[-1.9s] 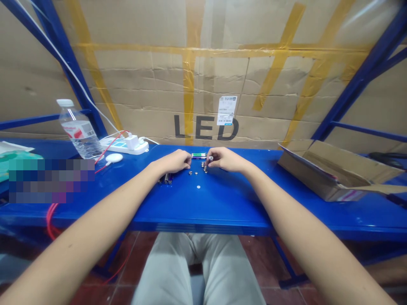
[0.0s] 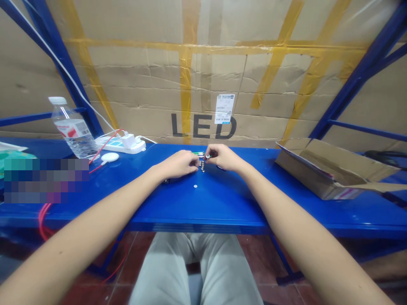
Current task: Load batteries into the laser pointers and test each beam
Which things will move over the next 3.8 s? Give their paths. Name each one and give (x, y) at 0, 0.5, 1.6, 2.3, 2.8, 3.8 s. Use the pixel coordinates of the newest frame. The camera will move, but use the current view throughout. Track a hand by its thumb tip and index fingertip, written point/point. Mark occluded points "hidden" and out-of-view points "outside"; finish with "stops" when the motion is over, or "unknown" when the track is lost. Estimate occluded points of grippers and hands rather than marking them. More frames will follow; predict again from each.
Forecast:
blue-purple laser pointer: (207, 158) (205, 159) (189, 148) (197, 151) (200, 153) (202, 156)
left hand: (196, 167)/(197, 169) (204, 157)/(205, 160) (189, 141)/(192, 139) (198, 150)/(200, 149) (200, 151)/(200, 152) (200, 155)/(202, 156)
right hand: (207, 161)/(206, 158) (202, 165)/(205, 160) (190, 174)/(186, 177) (205, 149)/(205, 148) (205, 152)/(204, 152) (204, 157)/(210, 164)

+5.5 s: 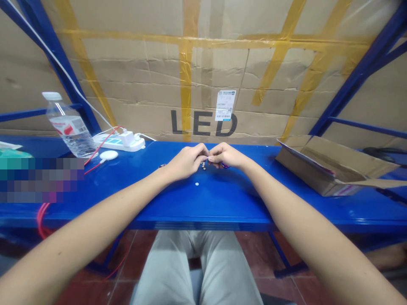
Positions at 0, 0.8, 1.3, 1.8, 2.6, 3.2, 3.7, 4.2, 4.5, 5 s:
blue-purple laser pointer: (208, 157) (203, 150) (196, 147) (198, 150) (201, 152) (192, 164) (190, 163) (191, 164) (191, 164) (191, 156)
left hand: (205, 156)/(208, 157) (202, 148)/(204, 149) (197, 148)/(199, 146) (198, 151)/(201, 149) (199, 150)/(201, 149) (187, 165)/(189, 166) (185, 162)/(187, 162) (185, 163)/(190, 164) (185, 165)/(189, 166) (186, 155)/(189, 151)
right hand: (208, 161)/(212, 164) (210, 152)/(215, 159) (221, 167)/(218, 168) (209, 147)/(211, 149) (206, 151)/(207, 153) (197, 168)/(194, 168) (195, 166)/(192, 167) (196, 167)/(192, 167) (198, 167)/(194, 166) (198, 159)/(194, 156)

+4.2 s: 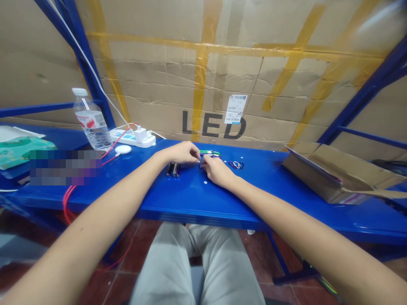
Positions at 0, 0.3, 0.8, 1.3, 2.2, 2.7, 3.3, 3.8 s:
blue-purple laser pointer: (200, 163) (201, 163) (201, 155) (208, 150) (208, 155) stops
left hand: (195, 161)/(200, 163) (195, 163)/(198, 164) (197, 154)/(199, 150) (212, 149)/(212, 144) (189, 122)/(211, 135) stops
right hand: (205, 166)/(201, 166) (207, 166)/(202, 165) (208, 158)/(204, 155) (209, 150)/(210, 157) (208, 157)/(207, 161) stops

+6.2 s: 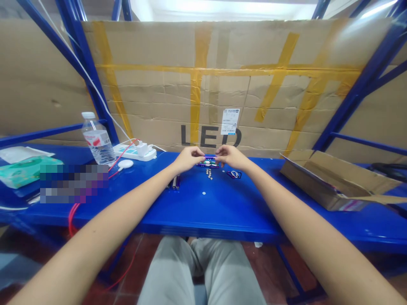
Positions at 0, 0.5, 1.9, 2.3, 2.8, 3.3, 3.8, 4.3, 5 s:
left hand: (205, 158)/(203, 157) (200, 155)/(200, 154) (211, 168)/(217, 170) (199, 163)/(203, 165) (177, 174)/(180, 174) (178, 174)/(183, 174) (184, 173)/(185, 171) (185, 179)/(188, 176) (184, 173)/(185, 173)
right hand: (215, 158)/(215, 154) (215, 155)/(212, 155) (208, 141)/(201, 150) (221, 147)/(220, 154) (218, 153)/(222, 161) stops

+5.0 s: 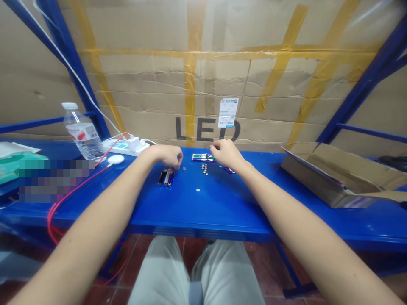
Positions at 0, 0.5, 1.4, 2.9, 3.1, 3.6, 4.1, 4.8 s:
purple laser pointer: (171, 178) (176, 179) hidden (212, 164) (212, 165) (212, 164) (215, 160) (215, 158)
left hand: (176, 169)/(178, 169) (182, 172)/(184, 171) (191, 153)/(196, 153) (197, 173)/(204, 175) (197, 174)/(201, 176) (196, 175)/(199, 177) (214, 161)/(215, 162) (215, 160)/(215, 162)
right hand: (213, 147)/(216, 155) (213, 146)/(215, 155) (182, 187)/(186, 186) (217, 170)/(213, 167) (217, 172)/(212, 169) (217, 171)/(212, 169) (216, 166)/(212, 164) (218, 162)/(213, 163)

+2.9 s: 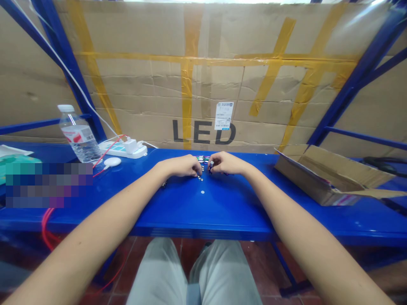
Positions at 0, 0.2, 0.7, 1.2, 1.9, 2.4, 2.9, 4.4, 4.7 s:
purple laser pointer: (209, 166) (209, 167) (209, 166) (212, 162) (212, 160) (212, 160) (212, 161) (211, 155) (211, 155)
left hand: (195, 174)/(201, 177) (195, 175)/(198, 178) (194, 177)/(196, 178) (210, 163)/(212, 164) (211, 162)/(212, 163) (210, 163)/(211, 164) (209, 162)/(211, 163) (210, 163)/(205, 158) (211, 164)/(203, 157)
right hand: (214, 171)/(210, 168) (213, 173)/(209, 170) (214, 173)/(209, 171) (213, 167)/(209, 166) (215, 164)/(210, 165) (214, 164)/(210, 164) (215, 162)/(209, 162) (210, 148)/(215, 152) (209, 147)/(214, 151)

